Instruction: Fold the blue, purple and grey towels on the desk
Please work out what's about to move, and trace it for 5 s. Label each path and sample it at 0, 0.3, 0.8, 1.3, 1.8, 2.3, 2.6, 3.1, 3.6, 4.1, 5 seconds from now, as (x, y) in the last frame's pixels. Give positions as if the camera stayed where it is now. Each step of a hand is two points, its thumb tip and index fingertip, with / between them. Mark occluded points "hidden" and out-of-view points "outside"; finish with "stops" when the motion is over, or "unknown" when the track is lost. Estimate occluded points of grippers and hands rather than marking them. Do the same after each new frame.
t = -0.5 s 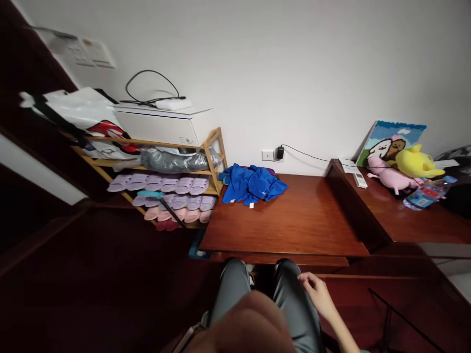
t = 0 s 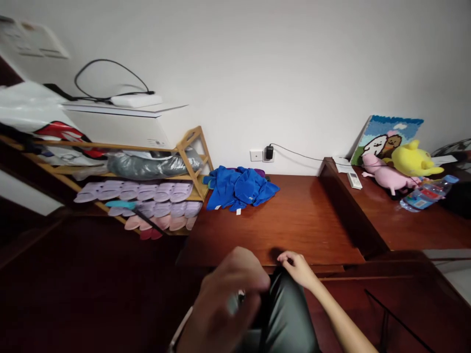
blue towel: (247, 187) (247, 187) (246, 186) (252, 196) (282, 182) (275, 202) (257, 198) (257, 239) stops
right hand: (282, 258)/(278, 261) (249, 209)/(249, 204) (248, 200)/(248, 201) (261, 206)/(269, 219) (365, 137)/(370, 159) (394, 152)/(397, 169) (344, 166)/(354, 180) (331, 252)/(337, 258) (290, 230)/(290, 222) (289, 217)/(289, 209) (251, 217)/(248, 209)

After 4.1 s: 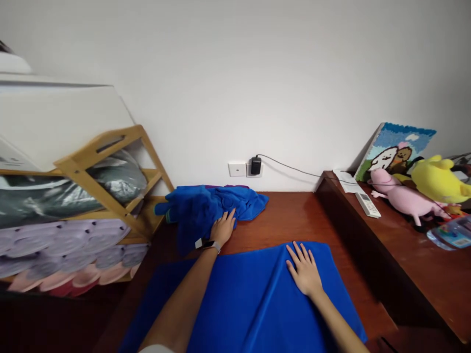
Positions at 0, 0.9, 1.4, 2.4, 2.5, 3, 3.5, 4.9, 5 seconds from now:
blue towel: (224, 208) (227, 218) stops
left hand: (237, 215)/(236, 212) (205, 274)/(210, 258) (199, 271)/(203, 258) (220, 298)/(223, 274) (211, 294)/(212, 272) (160, 294)/(155, 271) (189, 348)/(195, 313) (153, 336)/(162, 304) outside/(149, 336)
right hand: (288, 262)/(287, 246) (232, 274)/(227, 258) (227, 274)/(224, 257) (240, 303)/(242, 274) (243, 295)/(247, 270) (323, 265)/(324, 251) (269, 330)/(268, 299) (295, 284)/(293, 264) (295, 295)/(293, 272)

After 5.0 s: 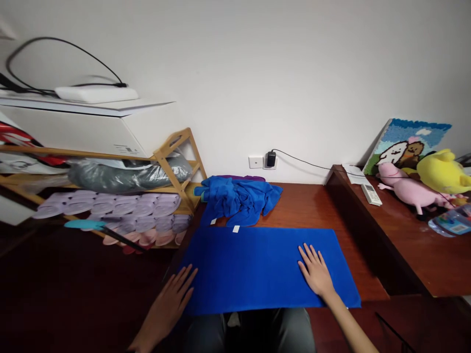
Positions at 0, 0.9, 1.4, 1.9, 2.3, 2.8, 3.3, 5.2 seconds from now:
left hand: (190, 291)/(197, 270) (171, 289)/(169, 287) (219, 243)/(217, 231) (210, 242)/(209, 229) (209, 256)/(209, 242) (195, 264)/(194, 247) (173, 278)/(174, 263) (342, 297)/(346, 288)
right hand: (300, 261)/(299, 245) (299, 262)/(299, 247) (282, 244)/(283, 232) (323, 242)/(324, 231) (322, 248)/(322, 236) (327, 254)/(328, 241) (340, 261)/(340, 248) (323, 220)/(318, 219)

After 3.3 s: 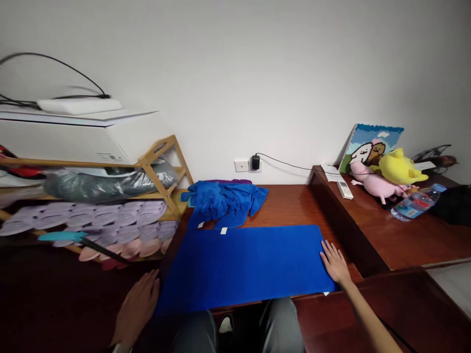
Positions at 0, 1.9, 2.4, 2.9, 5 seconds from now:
blue towel: (247, 265) (241, 266) (218, 270) (193, 286) (191, 260)
left hand: (159, 285)/(160, 270) (321, 283)/(325, 275) (199, 299)/(205, 296) (142, 322)/(148, 326) (136, 273)/(138, 268)
right hand: (322, 253)/(322, 242) (305, 216)/(300, 216) (216, 219)/(212, 221) (184, 237)/(179, 241) (305, 238)/(310, 235)

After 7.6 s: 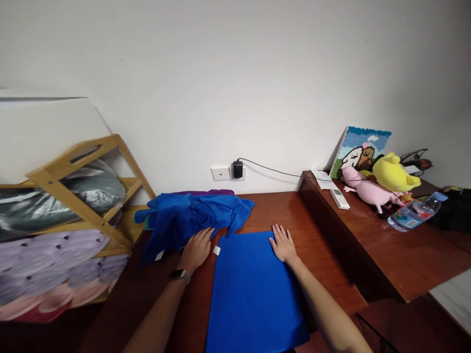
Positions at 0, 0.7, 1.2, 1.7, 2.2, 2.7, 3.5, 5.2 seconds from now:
blue towel: (254, 289) (254, 289) (254, 289) (254, 289) (254, 289) (254, 289) (254, 289) (294, 246)
left hand: (210, 241)/(216, 232) (232, 245)/(228, 232) (241, 295)/(241, 272) (231, 316)/(231, 289) (228, 333)/(226, 301) (248, 303)/(251, 279) (240, 259)/(240, 242) (185, 326)/(184, 306)
right hand: (271, 237)/(273, 226) (251, 242)/(254, 229) (245, 284)/(248, 263) (265, 296)/(267, 271) (276, 319)/(277, 289) (252, 300)/(254, 277) (253, 256)/(255, 241) (288, 243)/(288, 232)

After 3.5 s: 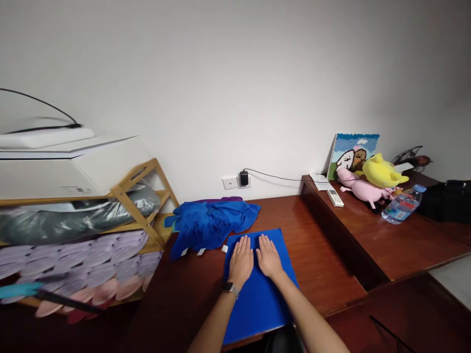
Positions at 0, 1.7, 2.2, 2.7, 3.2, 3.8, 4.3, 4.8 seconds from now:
blue towel: (259, 282) (297, 242) (296, 231) (295, 219) stops
blue towel: (219, 221) (219, 221) (219, 221) (219, 221) (217, 223) (226, 203) (238, 286) outside
left hand: (249, 252)/(249, 238) (207, 306)/(205, 292) unknown
right hand: (260, 250)/(261, 238) (292, 240)/(292, 230) unknown

